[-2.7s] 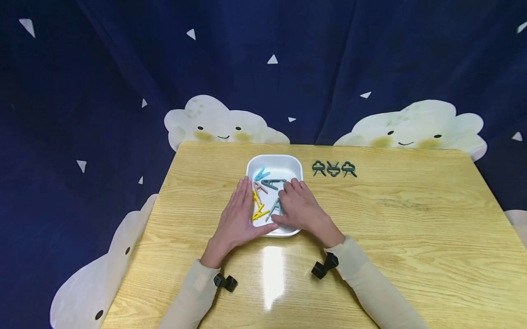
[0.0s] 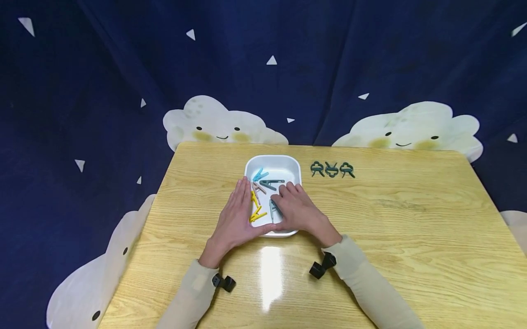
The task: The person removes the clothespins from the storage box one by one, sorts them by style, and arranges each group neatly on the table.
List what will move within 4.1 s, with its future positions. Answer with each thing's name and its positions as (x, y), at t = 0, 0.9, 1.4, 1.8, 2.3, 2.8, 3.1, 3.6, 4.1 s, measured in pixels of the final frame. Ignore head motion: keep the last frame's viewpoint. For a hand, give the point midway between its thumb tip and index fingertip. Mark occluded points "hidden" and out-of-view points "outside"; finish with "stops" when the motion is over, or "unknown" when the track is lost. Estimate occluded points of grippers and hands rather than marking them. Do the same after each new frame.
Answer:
pale teal clothespin: (274, 207) (274, 207) (284, 195) (301, 185) (315, 180) (319, 182) stops
right hand: (273, 216) (274, 216) (283, 201) (299, 189) (314, 183) (319, 185) stops

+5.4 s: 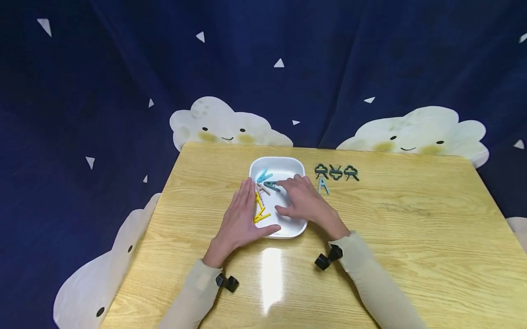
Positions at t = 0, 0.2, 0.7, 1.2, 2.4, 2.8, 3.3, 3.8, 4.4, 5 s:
pink clothespin: (263, 189) (263, 189) (265, 193) (267, 198) (268, 197) (268, 199) (268, 203) (268, 201) (270, 197) (272, 198)
right hand: (279, 196) (271, 197) (263, 198) (269, 201) (270, 200) (269, 205) (269, 206) (279, 198) (270, 200) (272, 200)

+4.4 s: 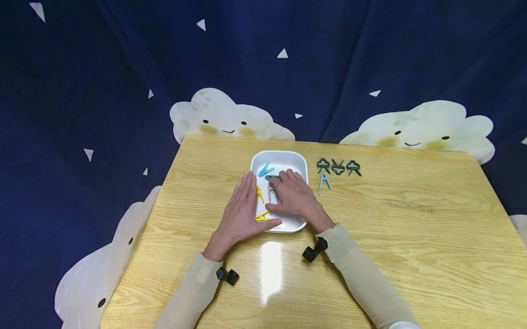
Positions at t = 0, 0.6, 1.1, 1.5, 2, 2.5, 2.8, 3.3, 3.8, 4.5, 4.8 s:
pink clothespin: (272, 192) (273, 193) (273, 194) (273, 192) (289, 186) (321, 178) (334, 177) (341, 182) (340, 183) hidden hidden
right hand: (271, 195) (273, 195) (274, 203) (272, 199) (288, 190) (318, 183) (331, 182) (339, 186) (339, 186) (327, 180) (302, 187)

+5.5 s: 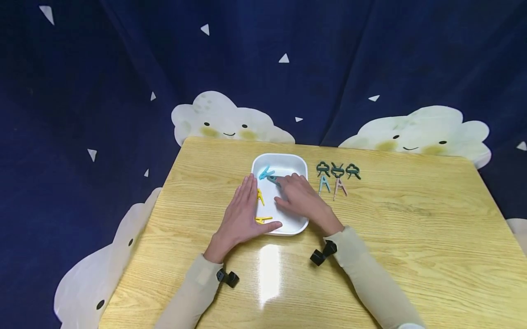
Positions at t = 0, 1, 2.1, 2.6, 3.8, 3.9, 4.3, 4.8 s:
dark teal clothespin: (275, 180) (275, 185) (276, 195) (275, 195) (276, 196) (276, 198) (275, 195) (286, 190)
right hand: (277, 189) (286, 191) (277, 200) (275, 200) (275, 204) (276, 204) (274, 200) (284, 196)

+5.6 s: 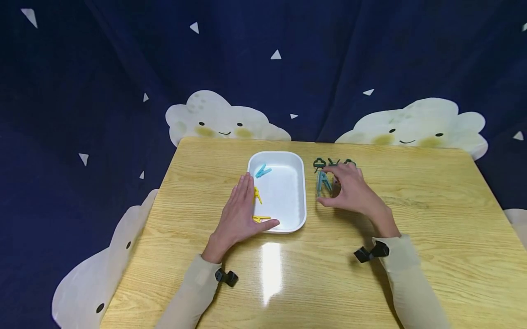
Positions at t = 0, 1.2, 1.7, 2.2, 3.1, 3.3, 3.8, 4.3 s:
dark teal clothespin: (324, 181) (354, 184) stops
yellow clothespin: (261, 218) (261, 218) (261, 218) (261, 218) (261, 218) (261, 218) (261, 219) (269, 206)
right hand: (322, 185) (352, 186) (353, 185) (333, 183) (273, 217) (269, 219) (271, 220) (282, 211)

